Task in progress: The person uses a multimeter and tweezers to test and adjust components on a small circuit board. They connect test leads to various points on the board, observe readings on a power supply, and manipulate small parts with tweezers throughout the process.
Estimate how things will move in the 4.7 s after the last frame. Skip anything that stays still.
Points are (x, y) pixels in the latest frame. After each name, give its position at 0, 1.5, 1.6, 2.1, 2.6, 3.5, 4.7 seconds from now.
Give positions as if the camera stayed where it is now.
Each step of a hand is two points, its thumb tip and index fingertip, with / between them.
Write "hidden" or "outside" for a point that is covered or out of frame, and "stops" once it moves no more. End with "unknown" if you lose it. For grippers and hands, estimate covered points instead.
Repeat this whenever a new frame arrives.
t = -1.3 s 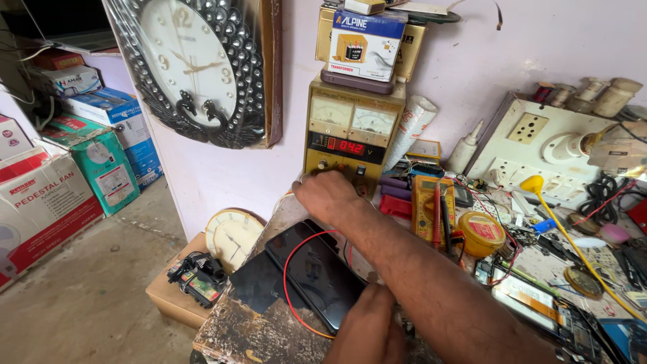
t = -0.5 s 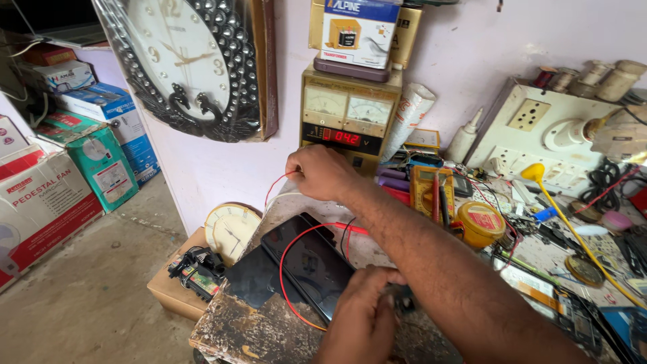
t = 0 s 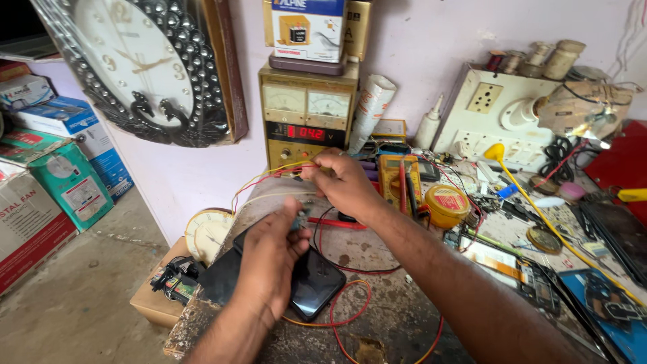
small blue circuit board: (299, 218) hidden hidden hidden (504, 321) (503, 311) hidden
thin red power supply lead: (265, 177) (327, 210) (325, 207) (332, 225) (316, 260) (314, 267) (320, 262)
thin yellow power supply lead: (288, 166) (492, 269) (500, 275) (461, 360) (307, 291) (334, 275) (339, 269)
left hand: (288, 206)/(304, 210) (442, 255)/(431, 244) (441, 247)/(427, 238) (466, 262)/(478, 248) (474, 312)/(487, 276) (489, 287)/(483, 289) (513, 317)/(530, 296)
right hand: (307, 175)/(306, 174) (535, 316)/(539, 294) (548, 322)/(556, 307) outside outside/(498, 343) (537, 335)/(523, 315) (515, 348)/(509, 318)

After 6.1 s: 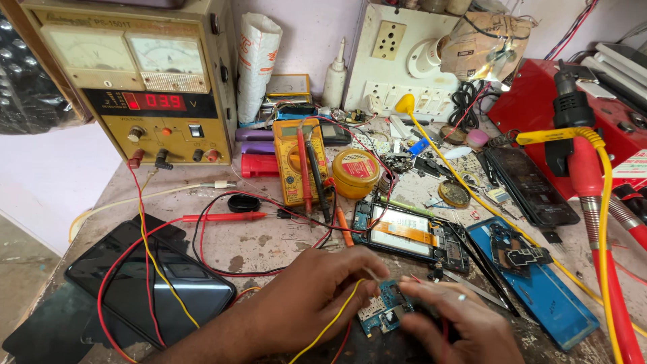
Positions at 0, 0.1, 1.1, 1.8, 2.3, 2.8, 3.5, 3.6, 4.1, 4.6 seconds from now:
small blue circuit board: (386, 308) (386, 308) (403, 312) (395, 302) (398, 312) (396, 307) stops
thin red power supply lead: (151, 303) (147, 300) (161, 318) (151, 312) (142, 308) (142, 310) (143, 308) (145, 308) (146, 306) (151, 309)
thin yellow power supply lead: (177, 295) (174, 294) (180, 314) (162, 298) (167, 304) (172, 309) (174, 309) (175, 309) stops
left hand: (376, 293)/(374, 283) (377, 299)/(379, 294) (372, 338)/(382, 326) (367, 330)/(380, 323) (372, 329)/(379, 323) (371, 343)/(375, 340) (370, 346)/(373, 345) (371, 346)/(374, 345) (372, 350)/(370, 344) (372, 361)/(370, 353)
right hand: (420, 322)/(418, 290) (453, 302)/(437, 286) (438, 303)/(432, 287) unknown

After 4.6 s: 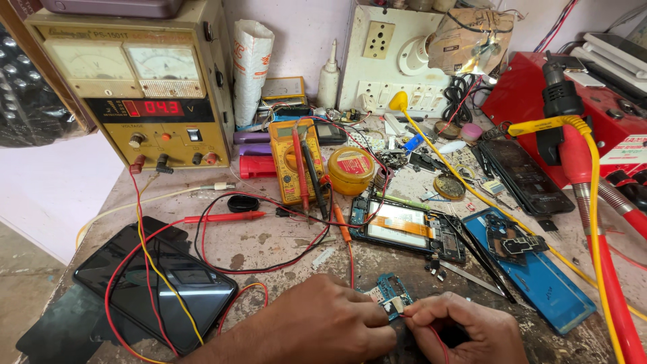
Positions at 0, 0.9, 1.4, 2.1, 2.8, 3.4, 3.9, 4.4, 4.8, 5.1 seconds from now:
thin yellow power supply lead: (180, 299) (177, 294) (175, 294) (174, 297) (168, 296) (158, 286) (159, 281) (156, 281) (162, 291) (162, 291)
left hand: (367, 346)/(365, 338) (365, 338)/(367, 332) (361, 346)/(363, 338) (362, 343)/(361, 337) (361, 340)/(359, 335) (358, 323)/(365, 318) (356, 307)/(376, 299) (357, 331)/(367, 326) (362, 339)/(367, 333) (362, 339)/(369, 333)

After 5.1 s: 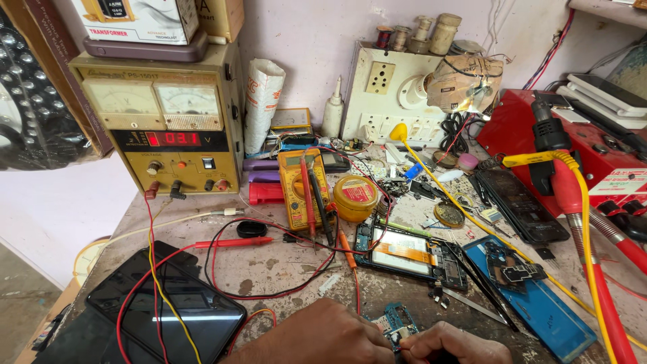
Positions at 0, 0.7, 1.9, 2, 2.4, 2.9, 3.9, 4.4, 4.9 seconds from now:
left hand: outside/(376, 361) (370, 360)/(378, 358) (368, 358)/(382, 358) (367, 360)/(380, 357) (370, 363)/(374, 358) outside/(377, 362) (362, 353)/(370, 349) unknown
right hand: (413, 357)/(415, 348) (413, 348)/(419, 351) (413, 353)/(415, 350) (413, 352)/(414, 348) (413, 354)/(414, 346) (413, 352)/(416, 351) (403, 342)/(406, 335) unknown

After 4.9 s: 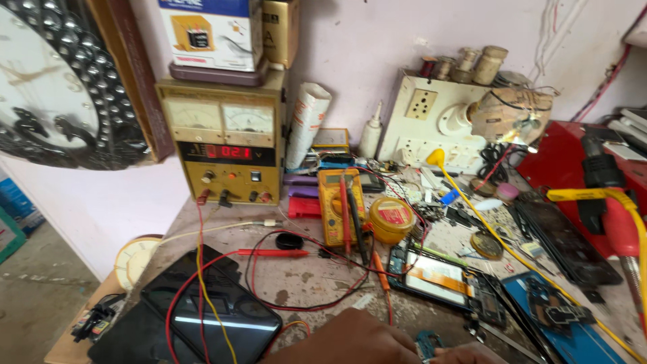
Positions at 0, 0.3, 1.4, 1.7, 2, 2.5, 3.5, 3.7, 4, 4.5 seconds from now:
thin red power supply lead: (196, 322) (194, 323) (197, 324) (195, 323) (196, 321) (192, 316) outside outside outside outside
thin yellow power supply lead: (219, 320) (213, 325) (221, 326) (219, 325) (221, 324) (215, 319) outside outside outside outside
left hand: outside outside outside outside outside outside outside/(404, 363) outside/(417, 359) (410, 359)/(415, 353) (405, 353)/(410, 343)

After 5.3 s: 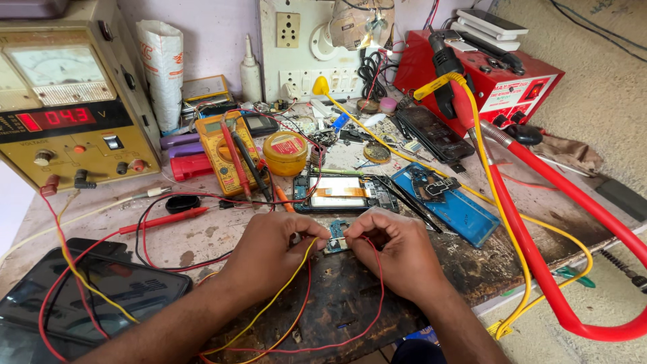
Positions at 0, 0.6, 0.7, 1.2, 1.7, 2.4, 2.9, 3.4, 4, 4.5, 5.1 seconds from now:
thin red power supply lead: (376, 320) (375, 317) (375, 317) (379, 312) (377, 315) (373, 307) (374, 312) (387, 311) (384, 312) (384, 312) (376, 314)
thin yellow power supply lead: (261, 314) (265, 311) (265, 313) (279, 315) (264, 314) (281, 310) (280, 305) (289, 307) (294, 308) (294, 309) (301, 309)
left hand: (319, 244)/(322, 237) (314, 238)/(319, 231) (314, 236)/(319, 229) (315, 250)/(320, 241) (317, 248)/(318, 240) (317, 252)/(321, 247) (322, 249)/(323, 244) (328, 252)/(332, 248) (333, 253)/(334, 250) (333, 257)/(331, 255) (327, 268)/(331, 262)
right hand: (350, 241)/(351, 237) (348, 239)/(349, 236) (349, 240)/(348, 237) (350, 241)/(350, 238) (348, 241)/(349, 238) (356, 234)/(356, 230) (360, 234)/(361, 231) (369, 236)/(371, 235) (368, 236)/(369, 234) (366, 237)/(367, 235) (357, 235)/(358, 231)

